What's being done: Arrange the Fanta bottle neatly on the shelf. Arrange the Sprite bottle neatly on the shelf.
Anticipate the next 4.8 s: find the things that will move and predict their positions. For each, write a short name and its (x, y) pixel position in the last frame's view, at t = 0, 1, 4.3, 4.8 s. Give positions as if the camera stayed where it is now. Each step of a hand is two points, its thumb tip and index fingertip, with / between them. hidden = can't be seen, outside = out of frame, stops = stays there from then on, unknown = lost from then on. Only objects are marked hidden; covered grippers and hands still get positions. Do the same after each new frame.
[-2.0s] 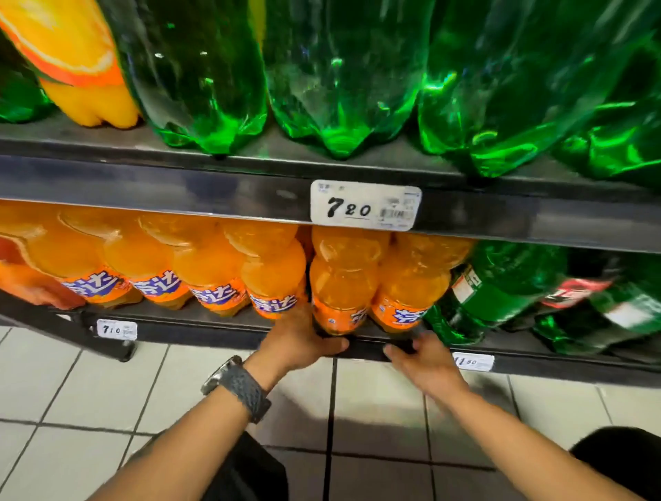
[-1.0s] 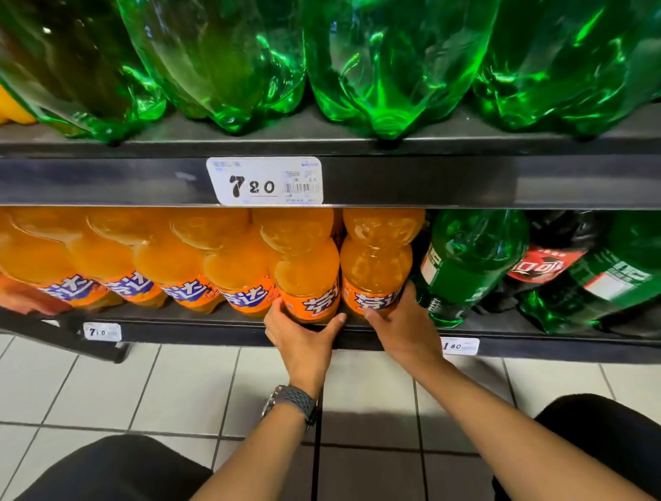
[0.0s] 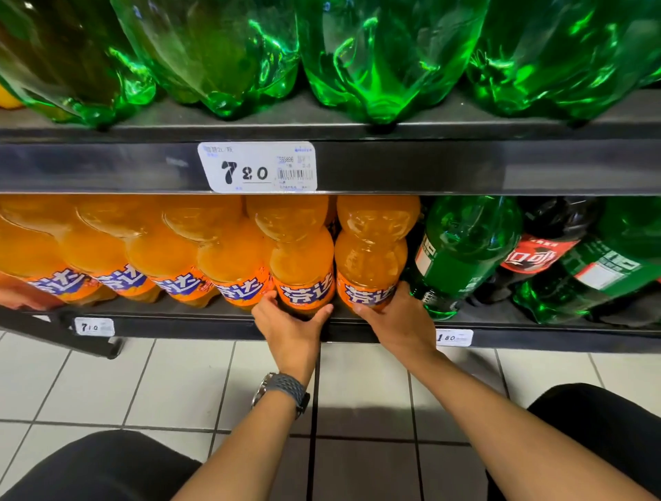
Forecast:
orange Fanta bottle: (301, 258) (299, 259) (588, 311) (588, 311)
orange Fanta bottle: (370, 258) (368, 262) (576, 299) (576, 299)
green Sprite bottle: (458, 256) (458, 256) (476, 262) (477, 249)
green Sprite bottle: (597, 263) (597, 263) (597, 263) (617, 267)
left hand: (331, 306)/(280, 291) (326, 315)/(297, 293) (524, 228)/(454, 230) outside/(648, 199)
right hand: (355, 303)/(392, 290) (355, 310)/(377, 291) unknown

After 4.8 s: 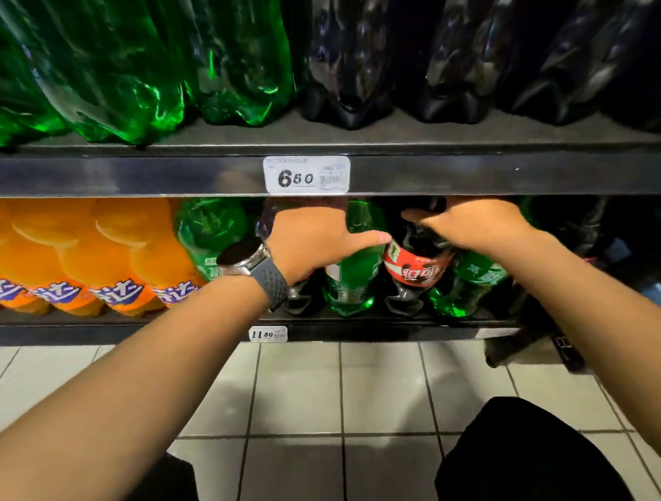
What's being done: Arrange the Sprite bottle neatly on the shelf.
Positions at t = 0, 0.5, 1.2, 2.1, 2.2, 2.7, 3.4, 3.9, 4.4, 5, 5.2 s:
green Sprite bottle: (353, 263) (353, 257) (354, 259) (370, 257) stops
left hand: (384, 236)/(336, 206) (370, 238)/(316, 242) (378, 233)/(334, 213) (432, 214)/(373, 224) (471, 221)/(434, 198) (530, 244)/(489, 236) (524, 241)/(479, 234) (518, 251)/(492, 239) (486, 446)/(483, 437) unknown
right hand: (404, 213)/(428, 199) (409, 214)/(433, 199) (419, 220)/(457, 237) (498, 206)/(512, 216) (529, 215)/(529, 212) (595, 208)/(612, 218) (572, 212)/(597, 227) (581, 223)/(599, 228) (526, 491)/(527, 500) unknown

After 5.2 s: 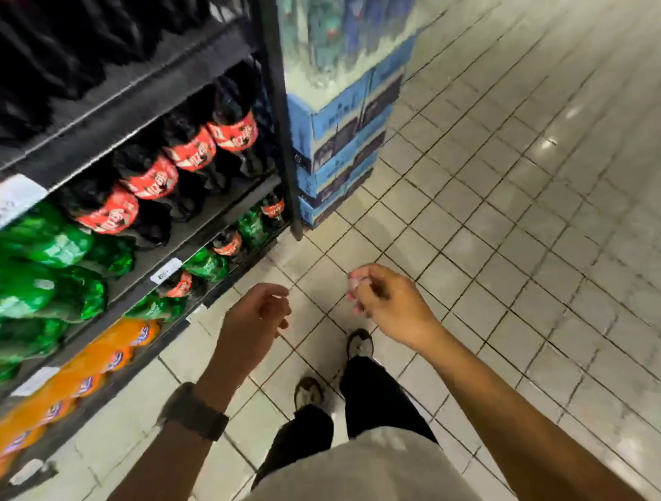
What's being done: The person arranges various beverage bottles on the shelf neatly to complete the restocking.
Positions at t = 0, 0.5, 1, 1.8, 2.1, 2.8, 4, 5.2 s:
left hand: (280, 303)/(291, 297) (462, 248)/(467, 250) (520, 171)/(522, 175) outside outside outside outside outside
right hand: (353, 284)/(347, 287) (557, 263)/(544, 265) outside outside outside outside outside outside

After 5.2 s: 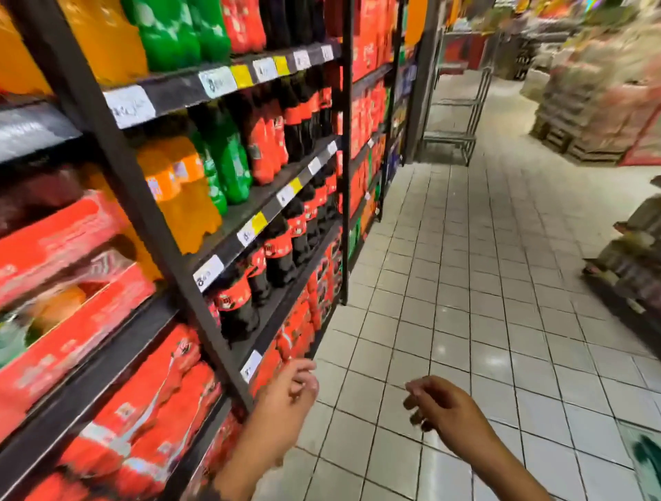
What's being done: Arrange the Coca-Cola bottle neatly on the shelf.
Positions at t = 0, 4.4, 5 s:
left hand: (310, 387)/(319, 372) (260, 248)/(252, 261) unknown

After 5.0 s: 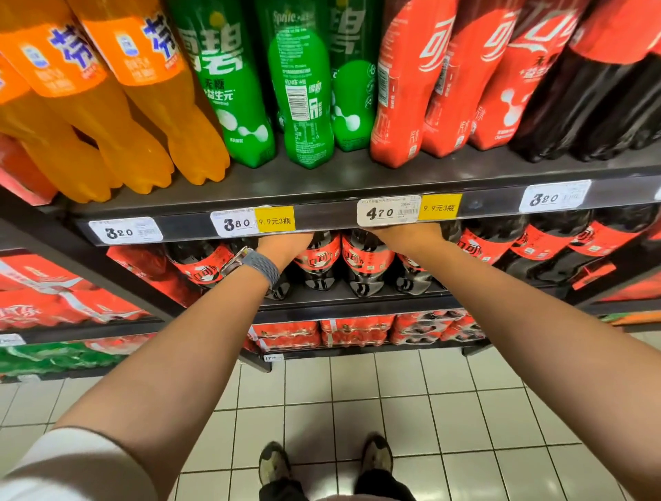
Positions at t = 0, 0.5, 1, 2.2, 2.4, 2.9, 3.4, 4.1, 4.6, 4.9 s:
red-label Coca-Cola bottle: (539, 242) (539, 242) (539, 242) (539, 242) (539, 242) (534, 244) (528, 248) stops

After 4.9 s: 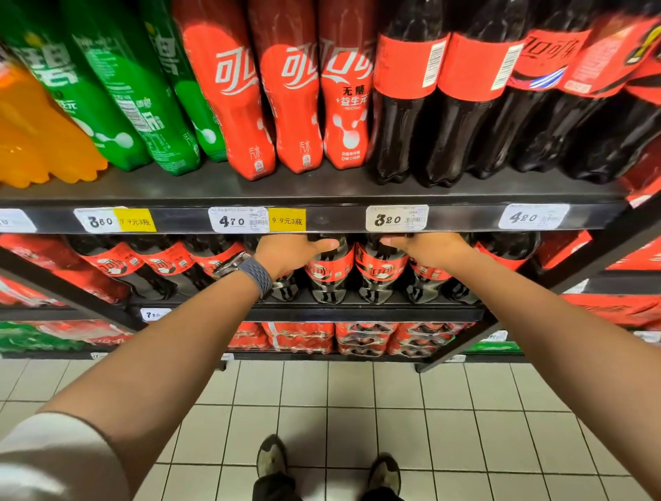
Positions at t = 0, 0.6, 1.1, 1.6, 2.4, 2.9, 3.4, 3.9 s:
red-label Coca-Cola bottle: (379, 264) (379, 264) (379, 264) (387, 264) (391, 267) (394, 267) (398, 266) (409, 263)
left hand: (334, 238)/(323, 223) (343, 238)/(325, 225) (366, 263)/(355, 245) (452, 245)/(432, 234) (469, 248)/(444, 227) (470, 242)/(441, 233) (469, 245)/(443, 225) (504, 282)/(481, 240)
right hand: (382, 237)/(384, 216) (391, 240)/(397, 226) (526, 256)/(531, 232) (498, 225)/(512, 211) (496, 228)/(502, 213) (500, 227)/(503, 214) (505, 237)/(501, 230) (552, 251)/(548, 239)

